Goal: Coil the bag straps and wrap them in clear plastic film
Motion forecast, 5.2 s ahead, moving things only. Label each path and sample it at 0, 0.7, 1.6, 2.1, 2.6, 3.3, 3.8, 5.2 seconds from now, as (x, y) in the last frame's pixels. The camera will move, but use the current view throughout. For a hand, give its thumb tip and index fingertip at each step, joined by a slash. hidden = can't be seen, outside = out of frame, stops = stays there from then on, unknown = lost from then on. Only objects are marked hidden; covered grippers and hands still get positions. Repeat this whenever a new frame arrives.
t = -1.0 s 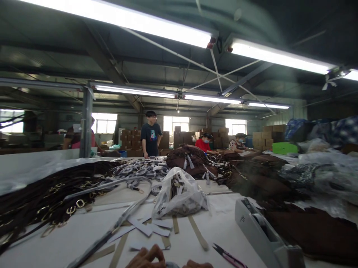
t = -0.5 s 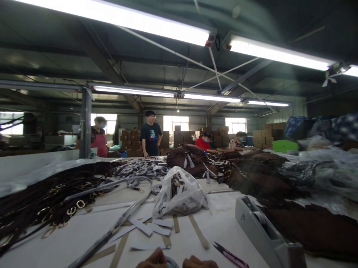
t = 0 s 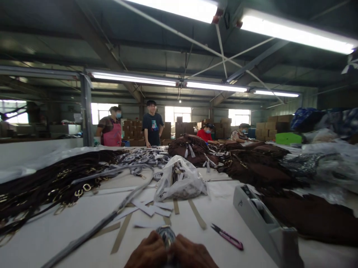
coiled film-wrapped bag strap: hidden (166, 246) (161, 213) (159, 199) (164, 203) (168, 207) (175, 216) (179, 240)
paper band strip: (197, 214) (197, 214) (194, 209) (194, 207) (180, 203) (168, 204) (180, 235) (184, 232)

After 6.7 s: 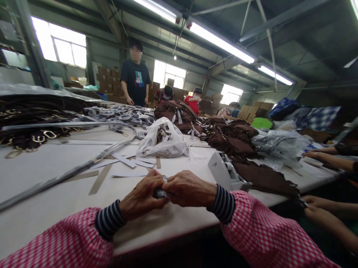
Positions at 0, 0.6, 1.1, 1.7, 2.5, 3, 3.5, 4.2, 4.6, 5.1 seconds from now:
coiled film-wrapped bag strap: (161, 191) (158, 179) (163, 178) (163, 175) (163, 176) (161, 174) (156, 164) (157, 168) (155, 168) (157, 170)
paper band strip: (164, 181) (161, 178) (163, 178) (163, 176) (164, 178) (163, 173) (158, 164) stops
left hand: (166, 198)/(162, 198) (161, 179)/(161, 181) (164, 178)/(164, 175) (162, 180)/(161, 176) (162, 178)/(161, 176) (163, 175)/(161, 174) (156, 166)/(156, 170) (159, 169)/(158, 173) (157, 166)/(155, 171) (153, 164)/(152, 176)
right hand: (171, 195)/(172, 198) (165, 182)/(161, 175) (203, 179)/(202, 170) (246, 181)/(246, 183) (251, 182)/(251, 188) (250, 188)/(251, 196) unknown

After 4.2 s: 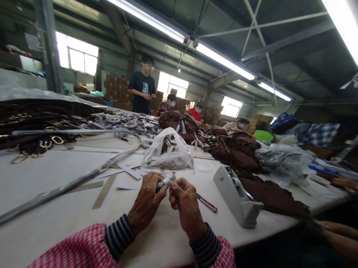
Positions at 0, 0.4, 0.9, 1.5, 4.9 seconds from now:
coiled film-wrapped bag strap: (165, 182) (163, 181) (164, 184) (162, 195) hidden
long film-wrapped bag strap: (112, 161) (112, 161) (112, 161) (112, 161) (214, 233)
pink thread snips: (206, 203) (206, 203) (206, 203) (206, 203) (227, 222)
left hand: (167, 183)/(165, 187) (165, 180)/(162, 185) (162, 178)/(160, 191) (169, 198)/(165, 193) (257, 237)/outside
right hand: (170, 181)/(173, 189) (168, 180)/(170, 189) (165, 185)/(170, 191) (173, 192)/(167, 191) (232, 231)/(221, 246)

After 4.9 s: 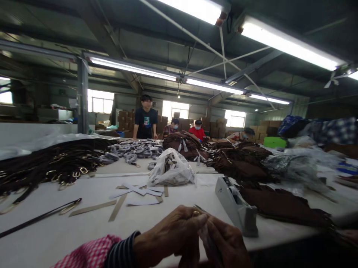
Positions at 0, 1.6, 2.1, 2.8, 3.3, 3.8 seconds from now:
long film-wrapped bag strap: (208, 237) (208, 222) (190, 231) (182, 209) (168, 215) (186, 240)
left hand: (211, 212)/(214, 243) (193, 207)/(188, 213) (196, 235)/(176, 240) (172, 227)/(173, 245) (175, 195)/(177, 197) (188, 244)/outside
right hand: (203, 216)/(202, 235) (208, 217)/(222, 241) unknown

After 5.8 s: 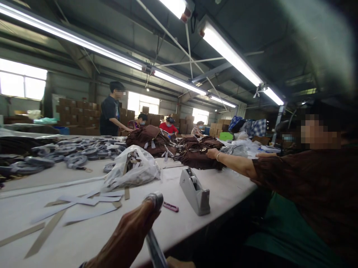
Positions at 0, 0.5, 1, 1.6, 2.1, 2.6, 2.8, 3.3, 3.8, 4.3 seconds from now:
long film-wrapped bag strap: (153, 212) (155, 235) (159, 197) (153, 219) (135, 227) (137, 234) (139, 234) (130, 243) (117, 243) (111, 239)

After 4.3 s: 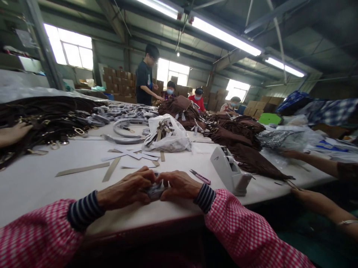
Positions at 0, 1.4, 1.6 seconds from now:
long film-wrapped bag strap: (155, 189) (158, 181) (154, 178)
left hand: (152, 195)/(154, 192) (156, 186)/(154, 187) (154, 187)/(153, 189)
right hand: (160, 201)/(156, 184) (162, 190)/(157, 179) (157, 190)/(157, 184)

